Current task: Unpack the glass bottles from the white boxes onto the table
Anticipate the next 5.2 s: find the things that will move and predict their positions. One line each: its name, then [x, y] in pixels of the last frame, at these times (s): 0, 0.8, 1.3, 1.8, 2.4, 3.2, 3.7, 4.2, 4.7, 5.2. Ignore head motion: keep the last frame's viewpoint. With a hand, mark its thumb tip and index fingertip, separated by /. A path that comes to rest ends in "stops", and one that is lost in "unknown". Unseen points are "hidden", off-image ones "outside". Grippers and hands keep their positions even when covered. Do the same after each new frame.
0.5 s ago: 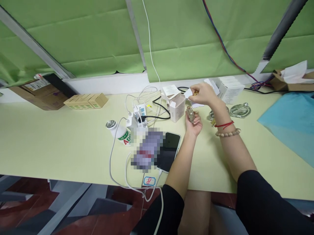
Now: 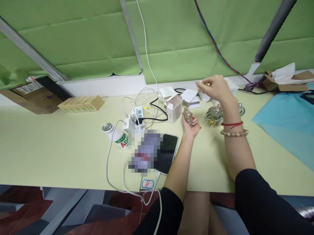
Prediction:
round pinkish glass bottle: [188, 117] [188, 118] [187, 117] [187, 117] [188, 117] [195, 117] [209, 124] [206, 132] [247, 106] [238, 111]
gold bottle cap: [206, 84] [233, 116] [235, 115] [237, 115] [229, 115] [226, 119] [226, 119] [226, 119] [226, 119] hidden
left hand: [184, 114]/[191, 114] [183, 113]/[191, 115] [182, 113]/[190, 114] [183, 113]/[190, 115] [183, 112]/[191, 114] [188, 109]/[198, 111] [211, 117]/[217, 127] [207, 119]/[211, 126] [194, 111]/[203, 107] [189, 112]/[195, 110]
right hand: [198, 84]/[201, 92] [227, 113]/[235, 119] [228, 113]/[231, 119] [228, 112]/[227, 116] [222, 117]/[222, 111] [233, 109]/[230, 109] [209, 130]/[211, 116] [208, 133]/[205, 127] [249, 105]/[249, 99] [236, 112]/[234, 106]

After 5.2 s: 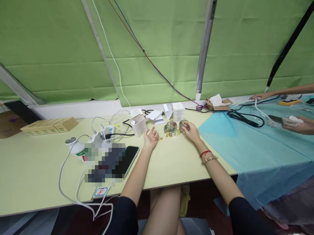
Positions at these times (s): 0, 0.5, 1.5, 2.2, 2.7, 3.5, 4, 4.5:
left hand: [150, 129]/[154, 128] [161, 135]/[160, 135] [161, 138]/[161, 138] [164, 137]/[166, 135] [164, 134]/[164, 136] [164, 137]/[164, 136] [165, 137]/[165, 136] [167, 136]/[165, 136]

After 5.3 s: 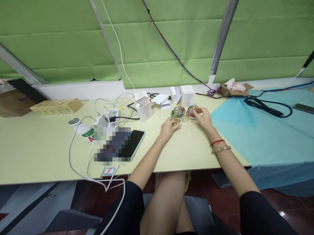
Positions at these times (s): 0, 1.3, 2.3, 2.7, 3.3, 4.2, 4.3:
left hand: [181, 125]/[178, 125] [178, 125]/[181, 124] [177, 124]/[176, 113] [177, 124]/[177, 115] [167, 118]/[168, 115] [165, 119]/[161, 122] [165, 119]/[161, 122]
right hand: [194, 111]/[195, 110] [193, 110]/[193, 109] [193, 110]/[194, 109] [193, 110]/[194, 108] [203, 107]/[202, 106] [187, 88]/[186, 85] [186, 93]/[184, 88]

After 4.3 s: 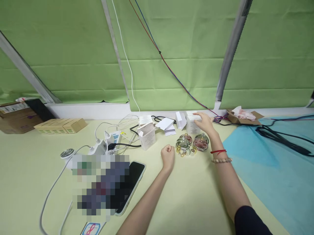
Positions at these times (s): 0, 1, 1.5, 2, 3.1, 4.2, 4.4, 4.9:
white printed carton: [193, 124] [194, 125] [194, 125] hidden [167, 145] stops
left hand: [172, 149]/[168, 153] [174, 149]/[169, 153] [174, 150]/[170, 153] [175, 150]/[171, 154] [184, 152]/[179, 158] stops
right hand: [195, 120]/[193, 115] [194, 128]/[193, 121] [197, 128]/[195, 121] unknown

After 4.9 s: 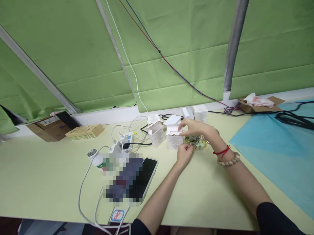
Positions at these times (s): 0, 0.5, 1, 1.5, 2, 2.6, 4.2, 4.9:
white printed carton: [174, 138] [174, 138] [175, 138] [175, 140] [176, 136] [178, 136] [167, 133] [170, 134]
gold spray pump: hidden hidden hidden hidden [177, 132] hidden [196, 121] [193, 147]
left hand: [192, 147]/[187, 152] [192, 146]/[187, 152] [191, 144]/[187, 151] [186, 139]/[171, 132] [185, 140]/[169, 133] [182, 141]/[171, 132] [175, 137]/[159, 132] [178, 137]/[162, 132]
right hand: [182, 134]/[179, 132] [178, 136]/[179, 133] [181, 126]/[175, 124] [174, 134]/[172, 137] [184, 130]/[183, 132] [179, 134]/[185, 136] [194, 122]/[200, 125] [198, 152]/[192, 150]

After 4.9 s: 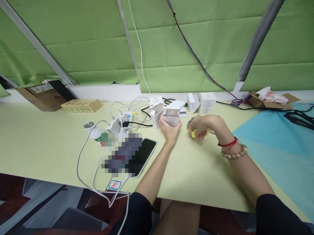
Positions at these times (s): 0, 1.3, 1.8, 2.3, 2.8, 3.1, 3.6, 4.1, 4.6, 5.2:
white printed carton: [171, 117] [171, 118] [171, 118] [171, 118] [170, 118] [170, 118] [171, 117] [171, 118] [171, 118] [179, 122]
gold spray pump: [193, 134] [193, 137] [189, 134] [184, 131] [183, 128] [183, 132] [181, 130] hidden hidden hidden
left hand: [178, 122]/[163, 114] [179, 122]/[162, 114] [179, 122]/[162, 114] [179, 122]/[162, 115] [179, 122]/[162, 115] [179, 122]/[162, 114] [179, 122]/[162, 114] [179, 122]/[162, 114] [179, 122]/[162, 115] [184, 128]/[172, 114]
right hand: [198, 138]/[192, 136] [187, 138]/[187, 137] [191, 135]/[186, 135] [190, 136]/[181, 135] [187, 131]/[185, 129] [186, 136]/[183, 132] [186, 132]/[184, 133] [190, 132]/[183, 131] [192, 132]/[186, 129] [185, 122]/[178, 121]

